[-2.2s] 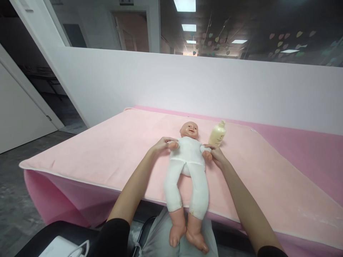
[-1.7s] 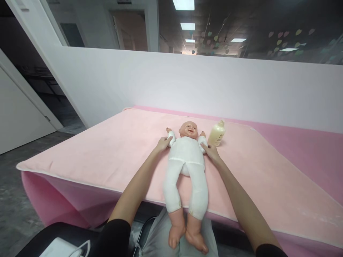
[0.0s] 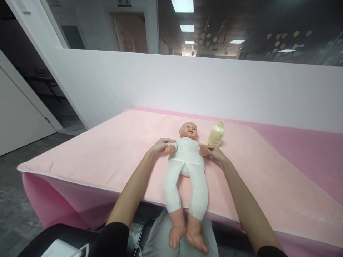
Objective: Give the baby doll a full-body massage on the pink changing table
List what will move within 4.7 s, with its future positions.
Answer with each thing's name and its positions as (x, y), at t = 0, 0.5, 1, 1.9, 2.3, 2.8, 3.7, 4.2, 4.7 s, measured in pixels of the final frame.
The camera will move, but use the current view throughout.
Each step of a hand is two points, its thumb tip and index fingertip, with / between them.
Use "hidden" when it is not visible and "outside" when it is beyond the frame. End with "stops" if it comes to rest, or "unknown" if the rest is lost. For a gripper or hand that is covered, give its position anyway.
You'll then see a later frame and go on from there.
left hand: (172, 148)/(174, 143) (174, 139)/(175, 142) (173, 146)/(175, 141) (173, 147)/(175, 142) (174, 145)/(176, 141) (174, 144)/(175, 142) (174, 138)/(173, 143) (174, 139)/(170, 133) (155, 134)/(146, 132)
right hand: (203, 152)/(201, 149) (202, 145)/(201, 146) (202, 152)/(201, 148) (202, 151)/(201, 148) (202, 148)/(200, 146) (202, 146)/(201, 147) (201, 144)/(201, 147) (204, 142)/(208, 138) (214, 144)/(217, 140)

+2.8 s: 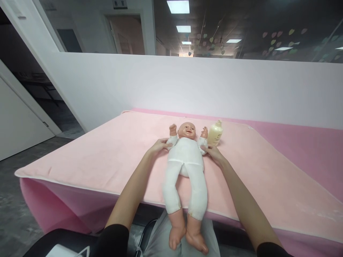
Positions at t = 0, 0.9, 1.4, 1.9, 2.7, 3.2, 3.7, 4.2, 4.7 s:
left hand: (173, 144)/(174, 142) (173, 139)/(172, 143) (172, 140)/(169, 134) (153, 135)/(145, 133) (188, 232)/(179, 216) (173, 155)/(174, 148) (157, 206)/(164, 198) (176, 156)/(181, 150) (166, 173)/(171, 168)
right hand: (201, 146)/(200, 147) (200, 144)/(200, 147) (203, 142)/(207, 137) (213, 143)/(216, 139) (212, 144)/(216, 141) (198, 152)/(193, 146) (210, 146)/(213, 143) (201, 151)/(197, 144) (209, 145)/(212, 140)

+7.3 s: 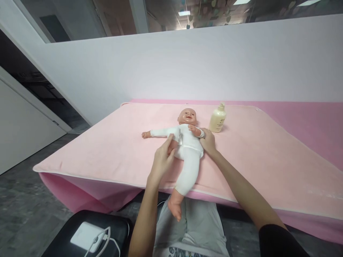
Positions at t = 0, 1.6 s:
right hand: (201, 138)/(197, 132) (206, 185)/(203, 179)

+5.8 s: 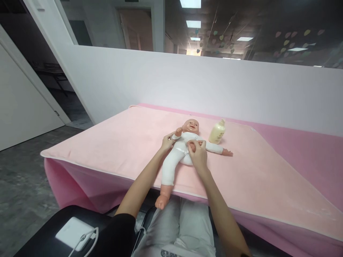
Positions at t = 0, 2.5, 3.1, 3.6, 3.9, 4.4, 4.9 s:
left hand: (179, 140)/(179, 134) (153, 131)/(154, 130) (160, 131)/(158, 130) (157, 130)/(157, 130) (154, 132)/(155, 129) (157, 132)/(159, 131) (159, 131)/(161, 131)
right hand: (191, 146)/(189, 145) (229, 143)/(231, 143) (228, 145)/(229, 145) (233, 144)/(232, 147) (233, 147)/(231, 147) (231, 143)/(230, 145) (233, 142)/(231, 146)

